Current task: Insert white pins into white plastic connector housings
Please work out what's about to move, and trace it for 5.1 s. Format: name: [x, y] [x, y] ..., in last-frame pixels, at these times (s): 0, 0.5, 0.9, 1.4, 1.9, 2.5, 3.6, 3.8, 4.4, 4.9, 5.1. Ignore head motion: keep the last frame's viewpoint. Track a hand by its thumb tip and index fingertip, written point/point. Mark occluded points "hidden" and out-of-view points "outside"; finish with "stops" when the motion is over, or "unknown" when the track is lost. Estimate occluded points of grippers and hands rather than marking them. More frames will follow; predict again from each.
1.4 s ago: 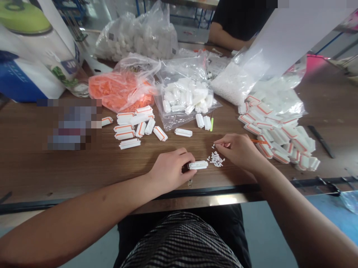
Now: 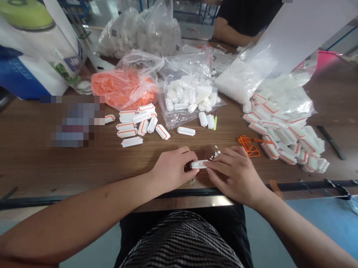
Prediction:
small white pin: hidden hidden hidden hidden hidden hidden [208, 166] [209, 165] [211, 172] [216, 178] [216, 178]
right hand: [208, 167]/[203, 167] [234, 156]/[232, 160] [231, 157]/[231, 161] [235, 155]/[232, 157] [225, 157]/[225, 162] [209, 163]/[207, 168] [210, 164]/[211, 171] [211, 163]/[215, 172] [219, 168]/[221, 178] [220, 175]/[220, 182] [220, 177]/[218, 183]

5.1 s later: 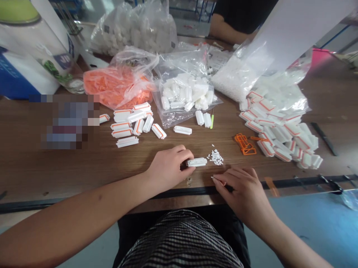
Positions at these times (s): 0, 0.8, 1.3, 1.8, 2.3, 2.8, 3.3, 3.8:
small white pin: [213, 177] [212, 177] [202, 162] hidden hidden hidden hidden hidden
right hand: [217, 176]/[215, 182] [215, 175]/[217, 184] [203, 161]/[204, 166] [205, 165]/[202, 167] [214, 144]/[211, 146] [216, 144]/[217, 147] [206, 157]/[208, 163] [207, 159]/[206, 165]

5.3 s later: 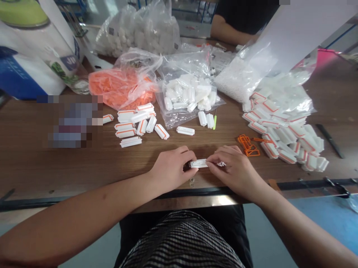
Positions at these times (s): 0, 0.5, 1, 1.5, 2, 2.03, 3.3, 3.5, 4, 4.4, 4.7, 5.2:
right hand: [208, 160]/[209, 167] [222, 161]/[216, 160] [224, 158]/[221, 161] [229, 160]/[229, 166] [228, 161]/[227, 166] [229, 162]/[228, 167] [228, 163]/[227, 169] [214, 160]/[212, 165] [210, 159]/[210, 167] [211, 163]/[207, 166] [223, 159]/[219, 162] [228, 164]/[230, 170]

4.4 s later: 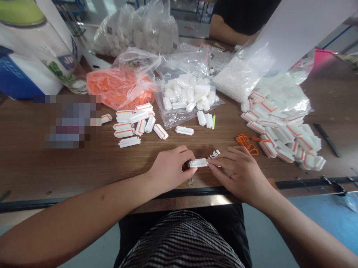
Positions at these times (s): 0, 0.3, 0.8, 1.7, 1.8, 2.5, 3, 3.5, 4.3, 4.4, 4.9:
right hand: [210, 163]/[206, 166] [221, 159]/[218, 162] [227, 164]/[229, 170] [209, 161]/[209, 167] [209, 162]/[208, 167] [219, 151]/[218, 156] [218, 150]/[219, 153] [219, 150]/[218, 154] [207, 160]/[211, 169] [205, 160]/[210, 169] [209, 161]/[208, 166]

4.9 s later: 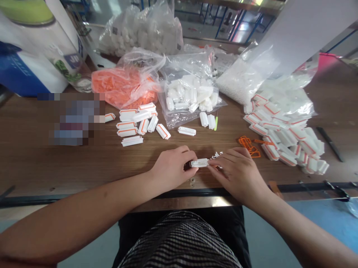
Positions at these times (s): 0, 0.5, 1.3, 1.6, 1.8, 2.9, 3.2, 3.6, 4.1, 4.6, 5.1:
green-handled pick tool: [216, 122] [216, 122] [216, 122] [216, 122] [216, 122] [230, 117] [232, 129] [235, 143] [224, 151] [224, 154] [225, 154]
left hand: [195, 166]/[195, 163] [195, 166]/[194, 163] [194, 167]/[193, 164] [195, 166]/[194, 164] [195, 166]/[194, 164] [194, 169]/[194, 154] [194, 165]/[194, 156] [194, 166]/[192, 158] stops
right hand: [211, 162]/[210, 167] [213, 161]/[214, 170] [212, 160]/[212, 165] [210, 165]/[207, 168] [209, 166]/[205, 165] [230, 119]/[228, 120] [233, 124]/[229, 127] [221, 132]/[216, 143] [213, 137]/[211, 159] [209, 141]/[209, 161] [211, 141]/[208, 162]

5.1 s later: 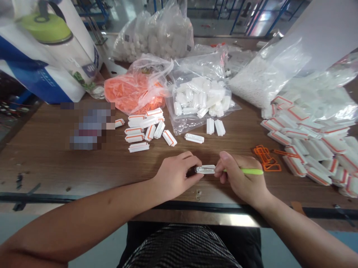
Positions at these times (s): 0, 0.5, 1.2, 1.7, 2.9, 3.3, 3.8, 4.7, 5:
green-handled pick tool: [236, 170] [241, 170] [235, 171] [234, 171] [238, 172] [234, 170] [241, 171] [245, 171] [238, 171]
right hand: [220, 153]/[217, 175] [225, 151]/[220, 175] [220, 153]/[217, 177] [221, 153]/[218, 177] [222, 154]/[218, 177] [219, 153]/[217, 175] [226, 152]/[221, 175] [227, 153]/[221, 175] [223, 153]/[219, 176]

